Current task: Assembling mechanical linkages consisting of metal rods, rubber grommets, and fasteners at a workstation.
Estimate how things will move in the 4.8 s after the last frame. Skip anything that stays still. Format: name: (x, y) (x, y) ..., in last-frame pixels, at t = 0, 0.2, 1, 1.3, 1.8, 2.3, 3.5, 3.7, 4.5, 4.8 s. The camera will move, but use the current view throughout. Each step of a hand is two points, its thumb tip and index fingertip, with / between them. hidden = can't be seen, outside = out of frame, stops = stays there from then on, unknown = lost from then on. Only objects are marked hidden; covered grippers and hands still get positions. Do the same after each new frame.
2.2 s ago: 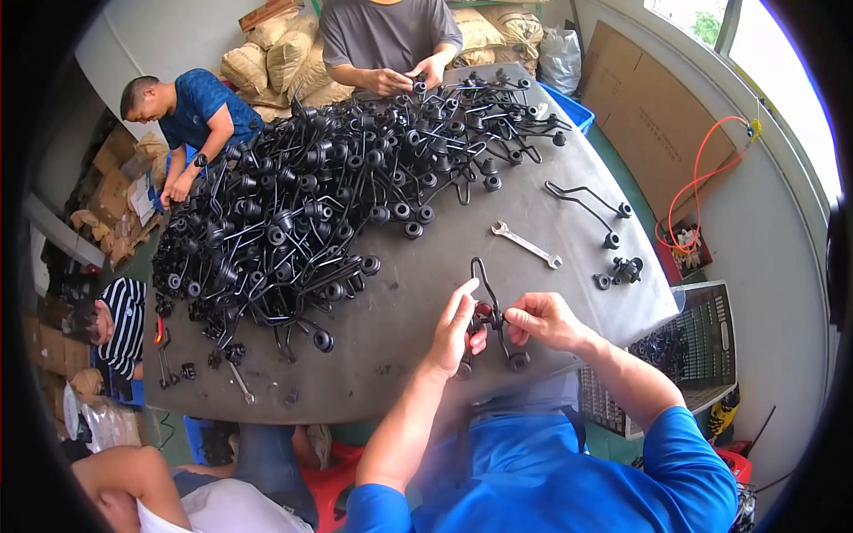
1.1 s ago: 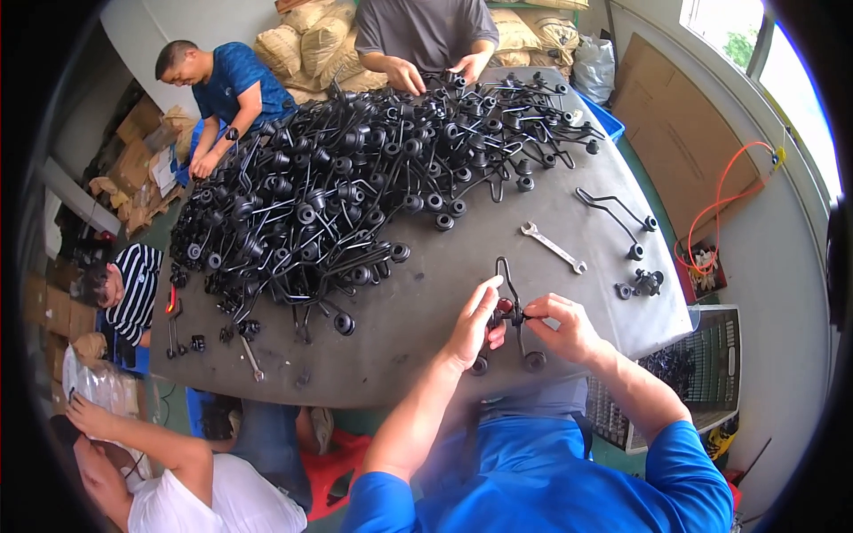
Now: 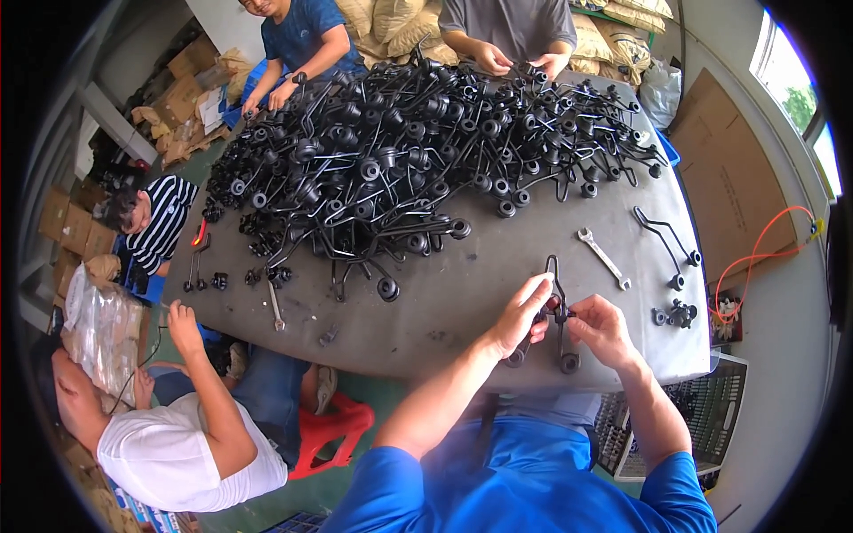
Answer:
black wire linkage with grommets and clamp: (557, 313) (559, 314) (562, 315) (560, 314) (563, 314) (557, 303) (534, 271) (593, 372) (542, 292) (534, 276)
silver open-ended wrench: (604, 259) (604, 259) (604, 259) (604, 259) (604, 259) (604, 259) (578, 297) (607, 347) (616, 281) (610, 281)
left hand: (543, 280)/(553, 277) (546, 282)/(554, 278) (545, 284)/(557, 280) (544, 286)/(555, 279) (551, 290)/(557, 275) (545, 289)/(547, 270) (541, 280)/(532, 248) (581, 412)/(612, 376) (523, 279)/(532, 248) (524, 267)/(523, 240)
right hand: (571, 317)/(572, 318) (572, 324)/(575, 316) (576, 316)/(573, 343) (570, 317)/(569, 340) (578, 303)/(573, 330) (590, 290)/(593, 299) (594, 312)/(597, 305) (621, 277)/(612, 293) (628, 283)/(619, 307) (616, 300)/(613, 304)

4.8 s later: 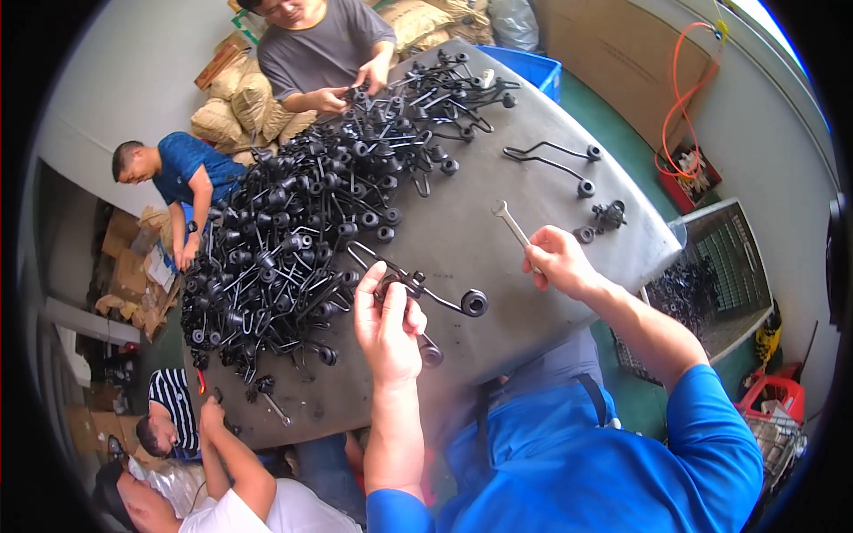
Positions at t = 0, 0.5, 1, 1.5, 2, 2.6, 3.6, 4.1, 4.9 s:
black wire linkage with grommets and clamp: (408, 286) (412, 284) (405, 313) (554, 269) hidden hidden hidden hidden hidden
silver open-ended wrench: (518, 232) (471, 290) (507, 261) (502, 202) stops
left hand: (391, 286)/(383, 264) (420, 288)/(390, 264) (414, 324)/(410, 299) (559, 318)/(528, 238) (423, 313)/(416, 290) (432, 316)/(426, 293) (384, 334)/(378, 314) (369, 355)/(355, 339) (273, 380)/(256, 376)
right hand: (527, 248)/(529, 253) (497, 313)/(494, 302) (524, 229)/(521, 239) (562, 294)/(565, 288) (672, 325)/(672, 328) (680, 286)/(685, 287) (631, 291)/(633, 286) (719, 234)/(716, 238) (535, 280)/(536, 278)

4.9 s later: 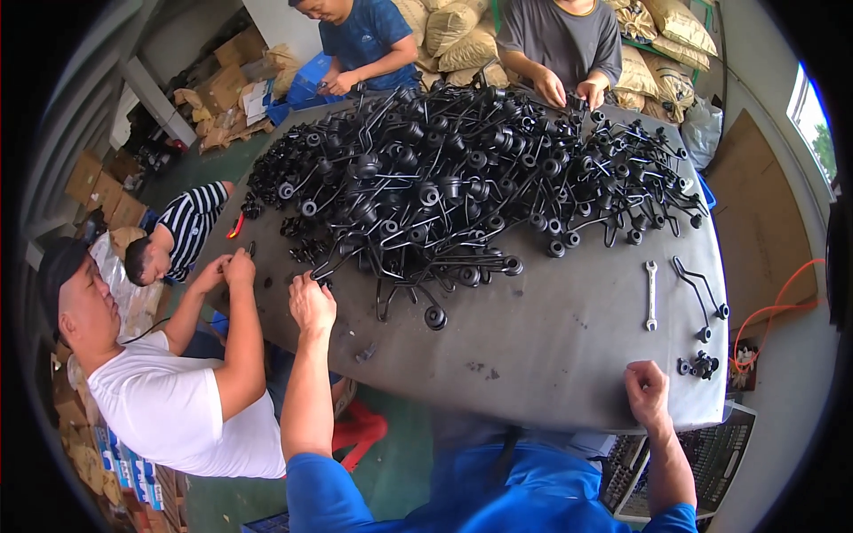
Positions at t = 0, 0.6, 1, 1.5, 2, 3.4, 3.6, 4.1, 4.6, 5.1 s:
black clamp with bolt: (321, 280) (314, 293) (506, 344) (572, 340) (573, 333) (580, 323) (568, 337) (555, 353) stops
left hand: (321, 286)/(308, 270) (326, 297)/(311, 298) (500, 353)/(496, 330) (565, 348)/(566, 322) (567, 327)/(567, 312) (586, 325)/(584, 305) (569, 338)/(569, 318) (561, 355)/(556, 337) stops
right hand: (629, 372)/(631, 371) (628, 370)/(630, 369) (572, 355)/(569, 336) (572, 349)/(582, 328) (594, 332)/(587, 333) (607, 324)/(601, 318) (604, 339)/(600, 322) (587, 257)/(591, 237) (554, 188)/(567, 193) (604, 167)/(606, 169)

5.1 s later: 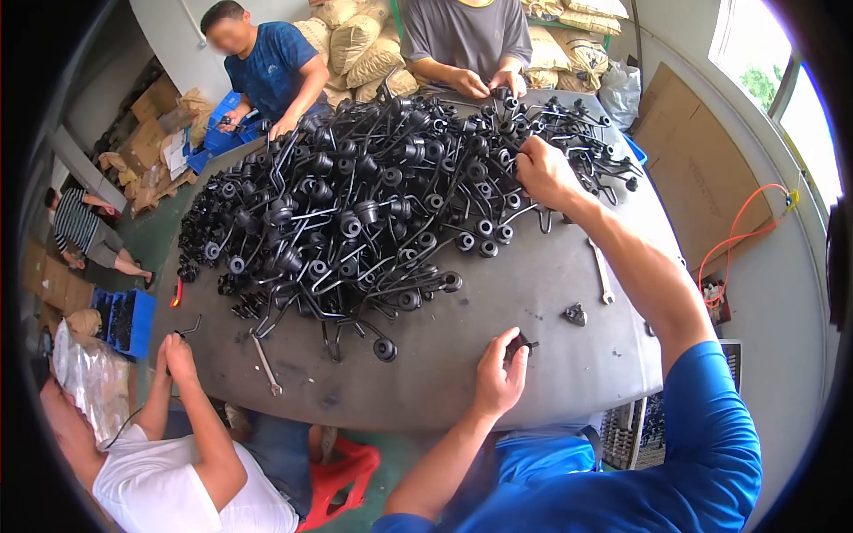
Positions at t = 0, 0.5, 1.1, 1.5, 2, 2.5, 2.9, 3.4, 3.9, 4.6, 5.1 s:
black clamp with bolt: (516, 346) (486, 337) (519, 339) (525, 340) (516, 344) (509, 341) (512, 345) (522, 339) stops
black bent wire rod with two grommets: (522, 160) (567, 313) (534, 352) (531, 353) (525, 354) (522, 354) (524, 352) stops
small black clamp plate: (572, 314) (572, 314) (572, 314) (572, 314) (572, 314) (572, 314) (572, 314) (570, 309) (568, 308) (541, 342) (536, 344)
left hand: (524, 348)/(515, 331) (494, 342)/(478, 320) (515, 355)/(510, 307) (511, 344)/(513, 317) (505, 347)/(509, 329) (502, 342)/(501, 331) (505, 336)/(506, 324) (517, 338)/(506, 316) stops
right hand: (520, 155)/(523, 156) (570, 296)/(559, 294) (533, 358)/(520, 323) (536, 354)/(529, 328) (521, 361)/(516, 332) (513, 357)/(511, 331) (516, 357)/(511, 331) (571, 316)/(571, 294) (573, 313)/(568, 302) (545, 335)/(550, 327) (543, 342)/(546, 335)

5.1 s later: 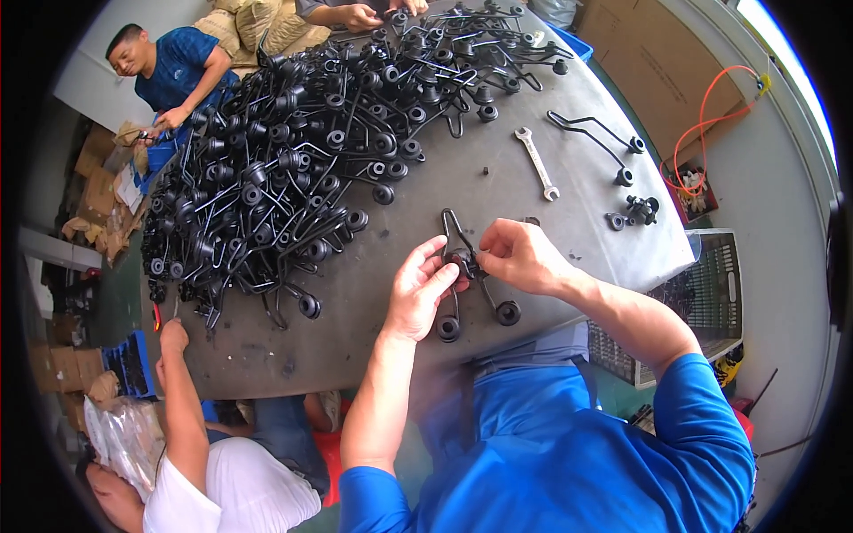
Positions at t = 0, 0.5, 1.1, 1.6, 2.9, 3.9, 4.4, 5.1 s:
small black cap washer: (530, 223) (530, 223) (515, 234) (482, 266) (476, 268) (484, 271) (486, 268) (481, 261)
small black nut: (485, 171) (485, 171) (485, 171) (485, 171) (485, 268) (489, 271) (492, 266) (487, 260)
left hand: (450, 263)/(446, 238) (466, 267)/(450, 250) (443, 233)/(456, 236) (431, 232)/(458, 238) (435, 237)/(463, 243) (451, 240)/(470, 245) (452, 236)/(465, 233) (435, 231)/(459, 229)
right hand: (486, 259)/(489, 250) (486, 277)/(480, 264) (518, 236)/(524, 228) (490, 276)/(488, 259) (494, 273)/(490, 263) (488, 261)/(504, 275) (490, 258)/(498, 283) (490, 244)/(498, 271)

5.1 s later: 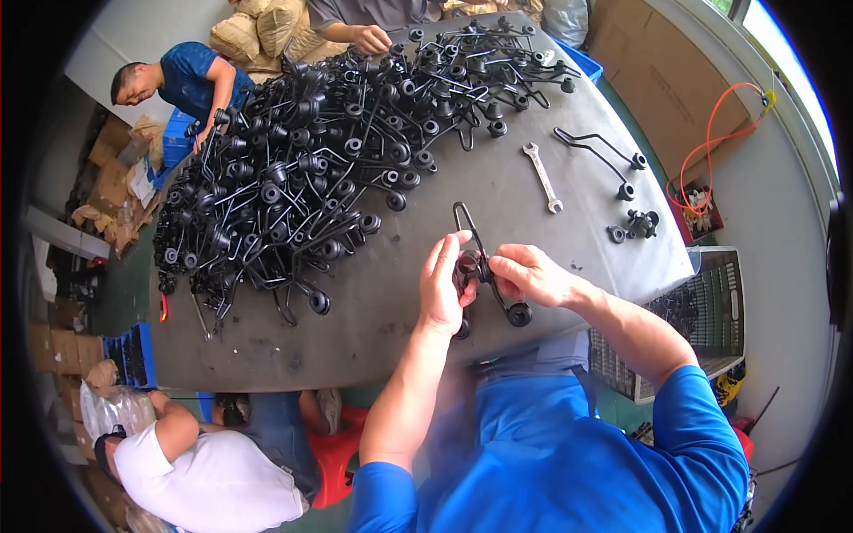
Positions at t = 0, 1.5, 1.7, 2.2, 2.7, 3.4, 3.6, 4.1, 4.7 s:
silver open-ended wrench: (542, 177) (538, 200) (543, 185) (516, 225) (502, 228) (523, 241) (527, 235) (491, 247) (461, 285)
black clamp with bolt: (471, 268) (449, 243) (453, 242) (483, 257) (467, 237) (463, 233) (483, 249) (456, 238) (437, 227)
black bent wire rod with two grommets: (484, 269) (438, 259) (439, 255) (473, 256) (459, 255) (446, 243) (473, 250) (454, 256) (440, 245)
left hand: (444, 237)/(466, 238) (396, 230)/(437, 207) (408, 220)/(447, 204) (463, 223)/(492, 222) (438, 193)/(461, 207) (421, 200)/(458, 199) (449, 210)/(490, 217) (432, 193)/(451, 205) (411, 204)/(425, 206)
right hand: (495, 252)/(502, 279) (562, 218)/(565, 208) (571, 170)/(572, 179) (543, 190)/(549, 203) (532, 216)/(533, 223) (568, 236)/(555, 236) (570, 207)/(559, 217) (522, 254)/(514, 248) (484, 323)/(478, 290)

